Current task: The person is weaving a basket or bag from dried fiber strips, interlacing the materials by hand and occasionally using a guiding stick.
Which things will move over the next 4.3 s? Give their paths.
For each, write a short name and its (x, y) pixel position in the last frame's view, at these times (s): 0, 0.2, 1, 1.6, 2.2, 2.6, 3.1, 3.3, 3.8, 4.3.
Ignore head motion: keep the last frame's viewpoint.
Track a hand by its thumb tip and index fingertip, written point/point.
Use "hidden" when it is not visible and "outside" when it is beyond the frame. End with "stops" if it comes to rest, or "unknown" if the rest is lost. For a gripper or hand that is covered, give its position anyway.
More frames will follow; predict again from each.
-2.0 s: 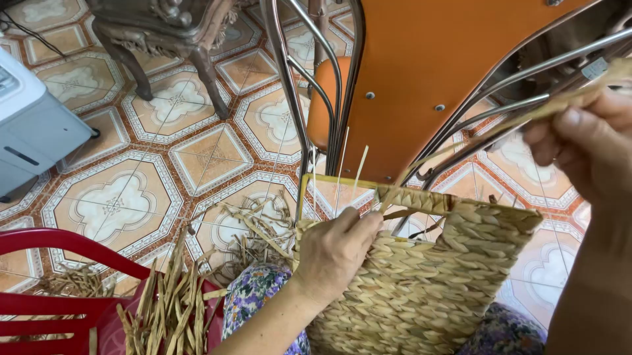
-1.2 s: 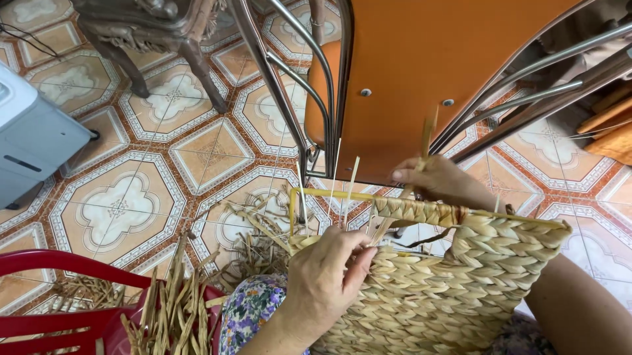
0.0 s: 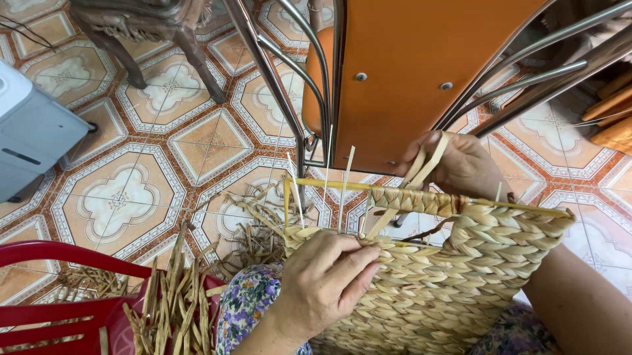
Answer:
woven fiber basket panel: (420, 278) (419, 277) (420, 274) (420, 274) (419, 276) (417, 286) (400, 310) (403, 303) (413, 316) (415, 295)
dried fiber weaving strip: (420, 173) (419, 181) (409, 175) (407, 175) (398, 172) (376, 236) (374, 238) (367, 330) (520, 206) (456, 308)
left hand: (378, 266)/(373, 253) (374, 263)/(375, 248) (368, 269)/(378, 247) (362, 259)/(367, 243) (386, 261)/(361, 248) (365, 263)/(366, 245) (362, 259)/(364, 244) (361, 257)/(365, 241) (371, 270)/(385, 261) (373, 252)/(386, 228)
right hand: (428, 142)/(413, 154) (398, 178)/(390, 180) (411, 202)/(377, 193) (440, 217)/(386, 189) (413, 193)/(388, 176) (503, 181)/(484, 171) (371, 281)/(370, 273) outside outside (434, 174)/(406, 169)

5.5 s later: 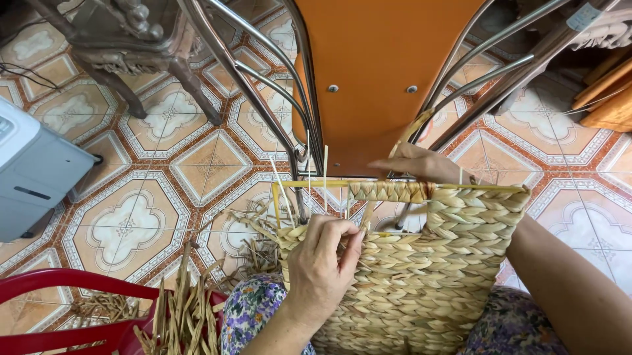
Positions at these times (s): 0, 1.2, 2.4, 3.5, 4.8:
woven fiber basket panel: (400, 271) (404, 266) (400, 283) (394, 277) (408, 259)
dried fiber weaving strip: (403, 143) (379, 201) (379, 236) (372, 131) (341, 223)
left hand: (362, 235)/(352, 232) (370, 257)/(375, 239) (362, 241)/(362, 224) (367, 227)/(359, 231) (364, 232)/(354, 226)
right hand: (393, 183)/(374, 164) (411, 219)/(386, 207) (396, 262)/(383, 236) (518, 68)/(496, 88) (365, 174)/(359, 163)

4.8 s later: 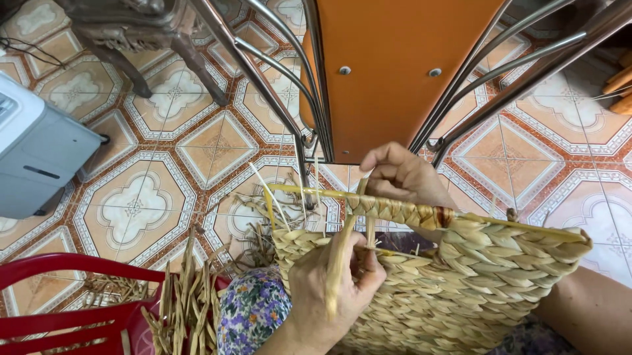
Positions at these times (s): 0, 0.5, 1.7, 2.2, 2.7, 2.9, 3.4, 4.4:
woven fiber basket panel: (420, 286) (415, 297) (413, 301) (413, 300) (410, 300) (413, 298) (402, 306) (397, 319)
dried fiber weaving strip: (346, 237) (371, 235) (394, 205) (382, 219) (379, 225) (378, 230) (371, 257) (396, 325)
left hand: (370, 251)/(359, 245) (368, 261)/(358, 253) (375, 282)/(374, 269) (373, 275)/(369, 263) (380, 278)/(373, 270) (386, 274)/(365, 267) (360, 271)/(352, 268) (366, 271)/(360, 258)
right hand: (374, 180)/(367, 168) (381, 183)/(382, 179) (394, 191)/(380, 196) (433, 239)/(381, 197) (420, 261)/(389, 247) (414, 270)/(385, 249) (615, 143)/(596, 145) outside

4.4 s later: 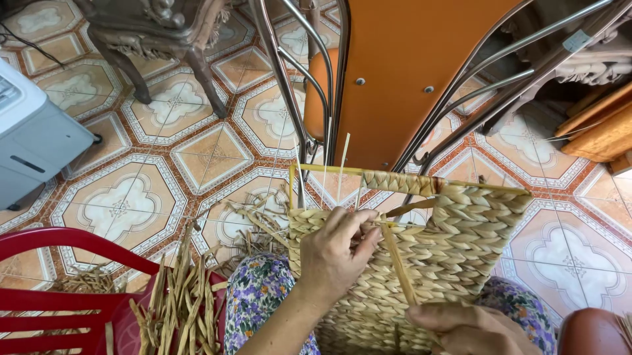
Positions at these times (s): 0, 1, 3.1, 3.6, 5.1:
dried fiber weaving strip: (400, 268) (442, 266) (389, 289) (376, 289) (418, 141)
left hand: (375, 228)/(371, 217) (377, 229)/(381, 222) (379, 218)/(374, 220) (363, 222)/(368, 223) (384, 216)/(378, 206)
right hand: (440, 335)/(453, 330) outside/(536, 317) outside/(438, 336) (403, 261)/(366, 244) (516, 85)/(500, 87)

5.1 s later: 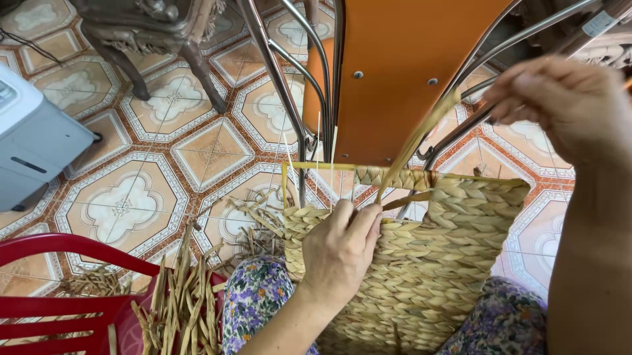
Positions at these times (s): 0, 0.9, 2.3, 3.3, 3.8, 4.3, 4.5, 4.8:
woven fiber basket panel: (400, 264) (409, 247) (403, 247) (406, 250) (398, 254) (397, 256) (398, 259) (401, 261)
dried fiber weaving strip: (415, 143) (364, 193) (382, 179) (382, 203) (385, 210) (413, 260) (451, 251) (455, 191)
left hand: (381, 221)/(375, 210) (377, 213)/(362, 211) (368, 232)/(371, 218) (384, 223)/(372, 221) (373, 224)/(377, 207) (360, 221)/(376, 209) (355, 228)/(378, 212) (365, 225)/(391, 218)
right hand: (516, 82)/(499, 84) (388, 183)/(370, 182) (396, 158)/(381, 178) (418, 156)/(406, 157) (422, 257)/(412, 224) (472, 324)/(453, 311) (558, 292)/(533, 280) (525, 149)/(513, 147)

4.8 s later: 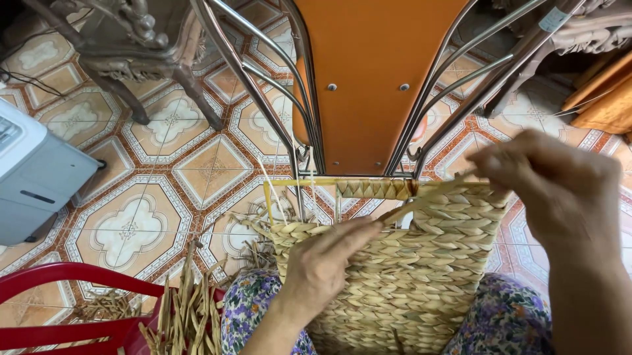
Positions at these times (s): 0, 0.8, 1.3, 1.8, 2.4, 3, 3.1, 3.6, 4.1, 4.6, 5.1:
woven fiber basket panel: (385, 268) (386, 254) (385, 258) (386, 253) (389, 257) (382, 259) (381, 261) (379, 267) (384, 262) (387, 256) (390, 251)
dried fiber weaving strip: (430, 195) (377, 202) (391, 163) (383, 189) (382, 203) (383, 202) (383, 204) (377, 214) (424, 207) (387, 175) (366, 188)
left hand: (349, 235)/(372, 226) (362, 216)/(364, 212) (376, 208)/(374, 223) (379, 222)/(377, 217) (382, 229)/(364, 214) (371, 214)/(377, 220) (373, 216)/(377, 221) (368, 215)/(368, 226) (372, 234)/(386, 221) (380, 215)/(394, 204) (383, 206)/(370, 199)
right hand: (490, 151)/(480, 148) (391, 195)/(381, 175) (418, 149)/(418, 167) (400, 153)/(396, 149) (395, 176)/(388, 175) (449, 141)/(435, 136) (523, 135)/(518, 144) (397, 246)/(388, 232) (518, 187)/(513, 193) (436, 124)/(426, 129) (400, 184)/(379, 164)

